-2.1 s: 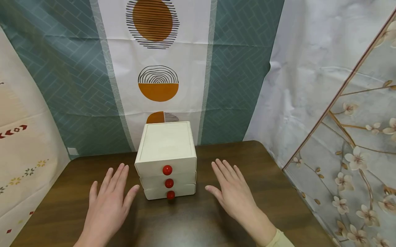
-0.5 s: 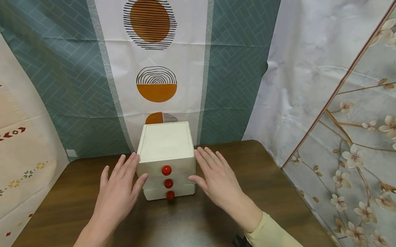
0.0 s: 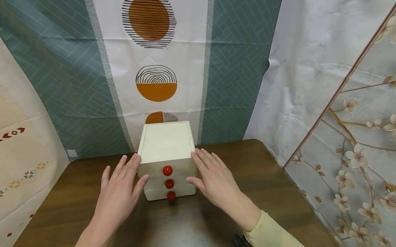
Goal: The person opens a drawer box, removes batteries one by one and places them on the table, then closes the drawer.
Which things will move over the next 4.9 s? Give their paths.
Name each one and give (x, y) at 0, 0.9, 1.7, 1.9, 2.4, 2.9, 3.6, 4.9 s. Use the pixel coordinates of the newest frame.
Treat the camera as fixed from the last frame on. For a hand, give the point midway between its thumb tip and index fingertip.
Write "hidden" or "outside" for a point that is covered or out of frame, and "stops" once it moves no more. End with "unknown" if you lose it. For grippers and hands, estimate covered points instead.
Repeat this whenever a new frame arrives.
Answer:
right hand: (188, 167) (190, 168) (187, 167) (184, 168) (176, 171) (173, 177) (170, 175) (165, 173)

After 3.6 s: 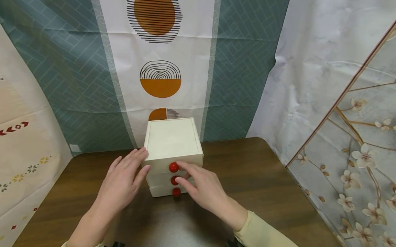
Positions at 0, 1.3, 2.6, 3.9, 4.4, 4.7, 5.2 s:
cream drawer with red knob: (173, 165) (173, 165) (173, 169) (174, 175) (174, 176) (174, 177) (175, 180)
right hand: (174, 172) (169, 169) (169, 177) (171, 188) (172, 194) (172, 197) (173, 203)

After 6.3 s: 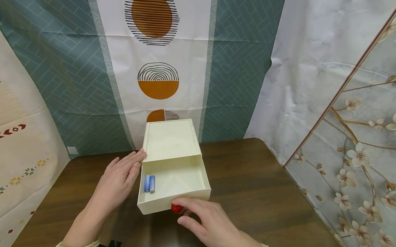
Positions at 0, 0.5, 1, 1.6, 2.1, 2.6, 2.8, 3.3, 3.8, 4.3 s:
right hand: (173, 213) (173, 218) (174, 221) (174, 226) (174, 227) (174, 227) (175, 227) (179, 227) (182, 228) (185, 212)

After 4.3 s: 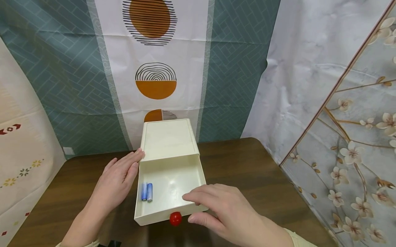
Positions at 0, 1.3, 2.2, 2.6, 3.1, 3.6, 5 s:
right hand: (184, 209) (165, 185) (155, 185) (151, 185) (148, 186) (147, 189) (147, 193)

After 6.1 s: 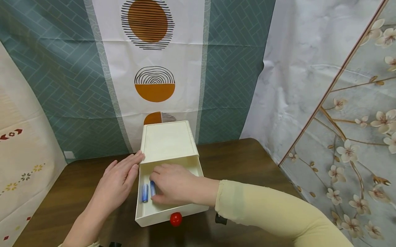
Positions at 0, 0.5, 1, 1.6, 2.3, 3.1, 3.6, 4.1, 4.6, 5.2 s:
blue battery: (153, 189) (159, 184) (165, 179) (177, 171) (200, 163) (217, 159) (221, 162) (221, 168) (223, 172) (223, 175)
right hand: (151, 190) (156, 185) (163, 181) (175, 174) (197, 164) (215, 159) (220, 163) (220, 169) (221, 173) (221, 175)

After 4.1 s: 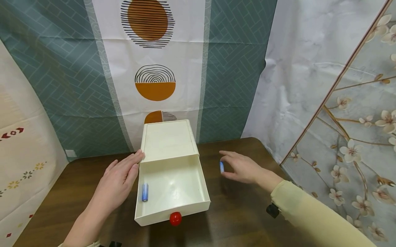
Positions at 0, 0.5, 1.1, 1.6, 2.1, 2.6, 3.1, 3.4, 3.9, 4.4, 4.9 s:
blue battery: (222, 167) (223, 172) (224, 174) (222, 177) stops
right hand: (220, 168) (222, 173) (222, 175) (220, 177) (220, 178) (220, 178) (220, 178) (220, 178) (220, 178) (220, 176) (221, 170)

